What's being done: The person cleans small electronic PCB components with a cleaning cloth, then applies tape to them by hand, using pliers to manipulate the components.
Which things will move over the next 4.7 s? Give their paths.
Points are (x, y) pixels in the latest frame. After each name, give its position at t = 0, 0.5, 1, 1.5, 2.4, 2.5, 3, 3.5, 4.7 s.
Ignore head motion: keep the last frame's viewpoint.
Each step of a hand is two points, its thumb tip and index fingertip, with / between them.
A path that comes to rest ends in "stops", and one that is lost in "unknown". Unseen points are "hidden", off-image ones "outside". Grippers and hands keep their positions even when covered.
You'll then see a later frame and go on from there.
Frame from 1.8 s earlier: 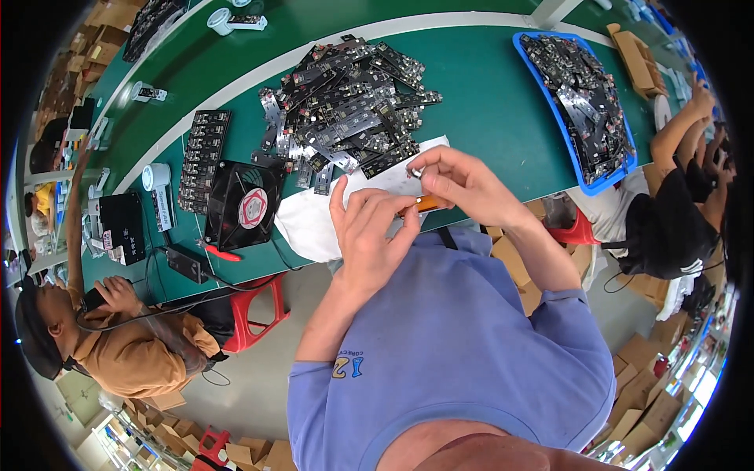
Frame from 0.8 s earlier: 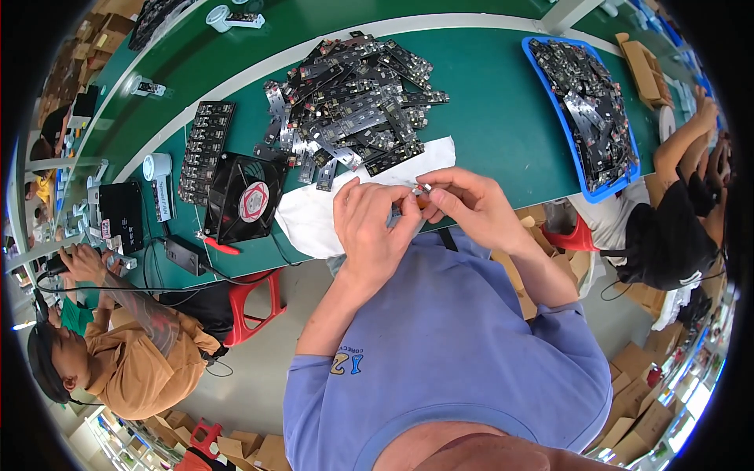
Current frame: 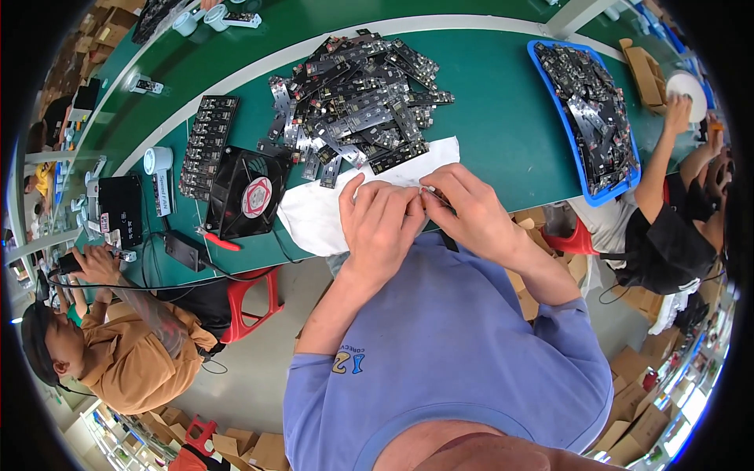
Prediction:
narrow black circuit board: (438, 195) (444, 196) (446, 181) (434, 197) (437, 198) (437, 198) (436, 200) (427, 194) hidden
left hand: (413, 199)/(414, 192) (413, 201)/(413, 194) (413, 216)/(416, 208) (408, 205)/(409, 199) (411, 202)/(410, 196) (412, 202)/(410, 196) (408, 199)/(409, 193) (409, 197)/(409, 190) (412, 204)/(413, 197)
right hand: (428, 200)/(427, 184) (427, 198)/(426, 184) (433, 185)/(430, 171) (431, 203)/(424, 188) (432, 205)/(425, 189) (432, 205)/(426, 189) (429, 202)/(421, 186) (428, 202)/(422, 184) (423, 205)/(421, 189)

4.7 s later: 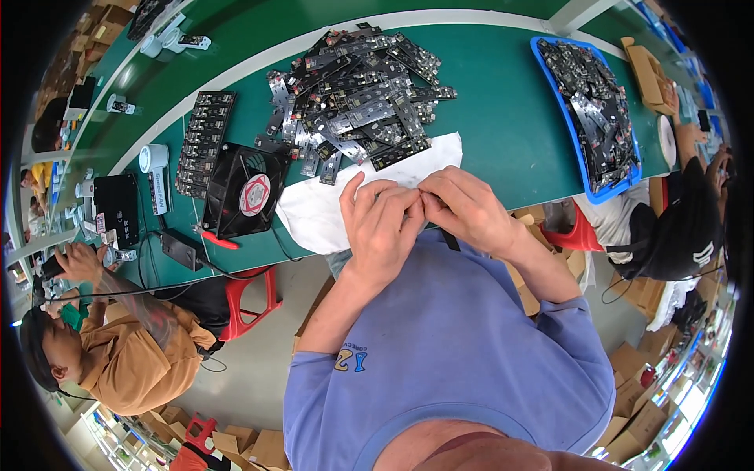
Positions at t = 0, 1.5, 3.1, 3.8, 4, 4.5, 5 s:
light blue handheld fan housing: hidden (396, 196) (389, 191) outside (127, 99) stops
narrow black circuit board: hidden (415, 190) (396, 189) outside (138, 99) stops
light blue handheld fan housing: hidden hidden outside outside outside outside (398, 202)
left hand: (413, 200)/(415, 194) (391, 207)/(396, 185) (392, 209)/(393, 187) (402, 224)/(397, 209) (396, 228)/(392, 213) (402, 239)/(388, 212) (384, 221)/(356, 179)
right hand: (425, 201)/(424, 186) (431, 204)/(419, 184) (421, 206)/(399, 185) outside outside (432, 11)/outside (433, 158)/(419, 129)

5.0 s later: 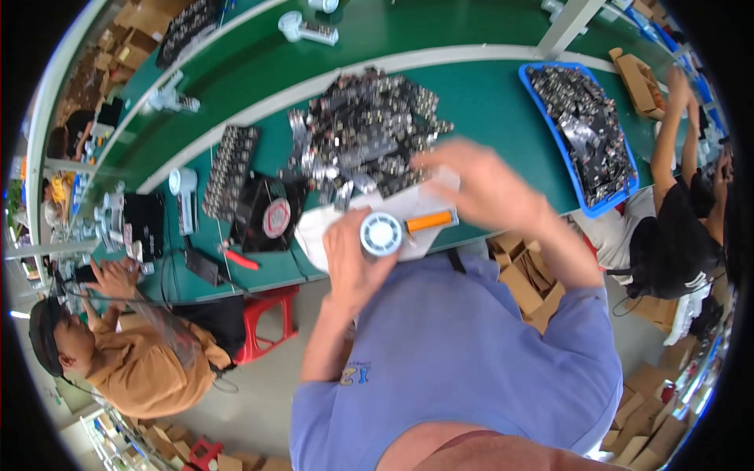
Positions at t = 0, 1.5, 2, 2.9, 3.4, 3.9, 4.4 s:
left hand: (393, 248)/(366, 209) (403, 231)/(402, 223) (406, 230)/(405, 225) (407, 226)/(407, 222) stops
right hand: (432, 188)/(419, 162) (433, 219)/(424, 207) (428, 223)/(419, 204) stops

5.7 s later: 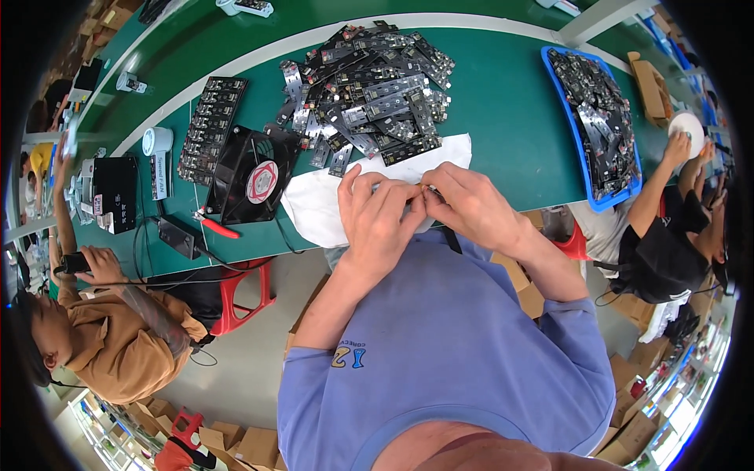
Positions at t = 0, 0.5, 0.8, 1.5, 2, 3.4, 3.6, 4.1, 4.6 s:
narrow black circuit board: (435, 193) (440, 179) (444, 182) (439, 187) (437, 189) hidden (432, 188) (453, 198) (441, 192)
left hand: (415, 197)/(414, 193) (417, 209)/(420, 201) (414, 203)/(418, 196) (411, 197)/(409, 192) (409, 195)/(408, 189) (412, 197)/(414, 190) (409, 195)/(411, 189) (403, 198)/(405, 190) (391, 217)/(402, 202)
right hand: (427, 202)/(428, 187) (427, 184)/(423, 176) (432, 185)/(425, 174) (435, 193)/(424, 179) (434, 196)/(425, 179) (426, 201)/(425, 186) (424, 197)/(424, 177) (438, 215)/(433, 184) (440, 208)/(436, 183)

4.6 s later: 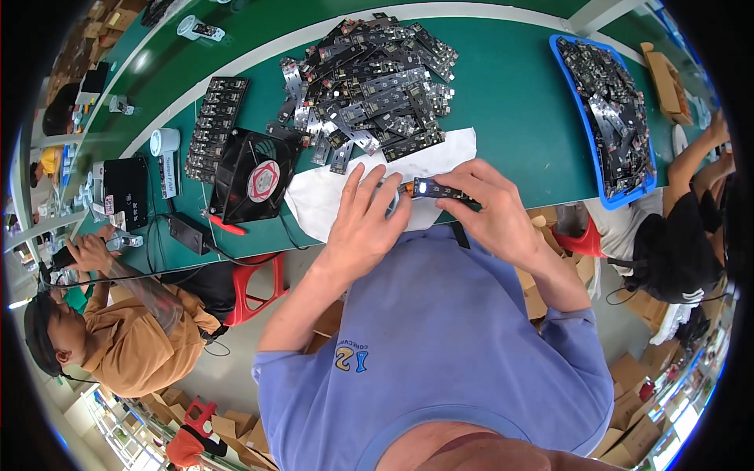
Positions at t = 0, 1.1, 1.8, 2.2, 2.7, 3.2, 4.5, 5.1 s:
light blue handheld fan housing: (402, 193) (397, 197) (406, 174) outside outside stops
narrow black circuit board: (441, 191) (425, 190) (439, 176) outside outside stops
light blue handheld fan housing: hidden hidden outside outside outside outside (407, 188) (391, 197)
narrow black circuit board: hidden hidden hidden hidden hidden hidden (470, 86) (433, 176)
left hand: (395, 213)/(405, 198) (400, 209)/(406, 179) (405, 250)/(415, 245) (405, 216)/(402, 197) (397, 219)/(397, 202) (403, 219)/(394, 198) (400, 196)/(399, 183) (405, 193)/(402, 183)
right hand: (444, 205)/(440, 179) (431, 205)/(417, 182) (463, 192)/(457, 170) outside outside outside (468, 75)/(448, 63) (408, 179)/(411, 168)

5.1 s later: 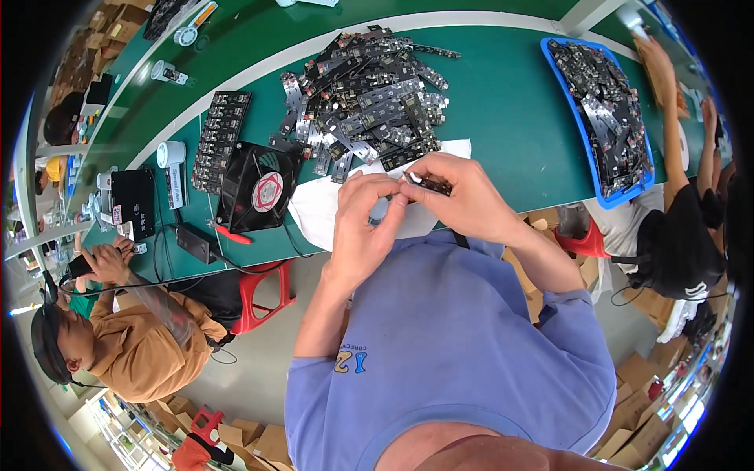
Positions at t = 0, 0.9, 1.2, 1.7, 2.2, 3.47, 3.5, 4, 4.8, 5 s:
light blue handheld fan housing: (389, 205) (410, 191) (407, 195) (411, 191) (420, 190) hidden hidden (416, 190) (411, 197) (412, 196)
narrow black circuit board: (429, 184) (452, 171) (442, 171) (448, 180) (444, 182) (443, 182) (443, 182) (452, 176) (442, 183) (442, 184)
left hand: (403, 201)/(400, 191) (414, 203)/(414, 198) (417, 192)/(412, 186) (417, 184)/(412, 178) (418, 181)/(416, 178) (422, 186)/(422, 183) (422, 187)/(422, 184) (414, 202)/(413, 195) (416, 197)/(416, 188) (415, 195)/(414, 187)
right hand: (404, 188)/(407, 177) (432, 170)/(429, 165) (420, 173)/(414, 169) (433, 183)/(428, 160) (433, 185)/(429, 164) (435, 184)/(430, 168) (435, 185)/(429, 169) (437, 174)/(434, 159) (434, 194)/(430, 172) (434, 194)/(429, 173)

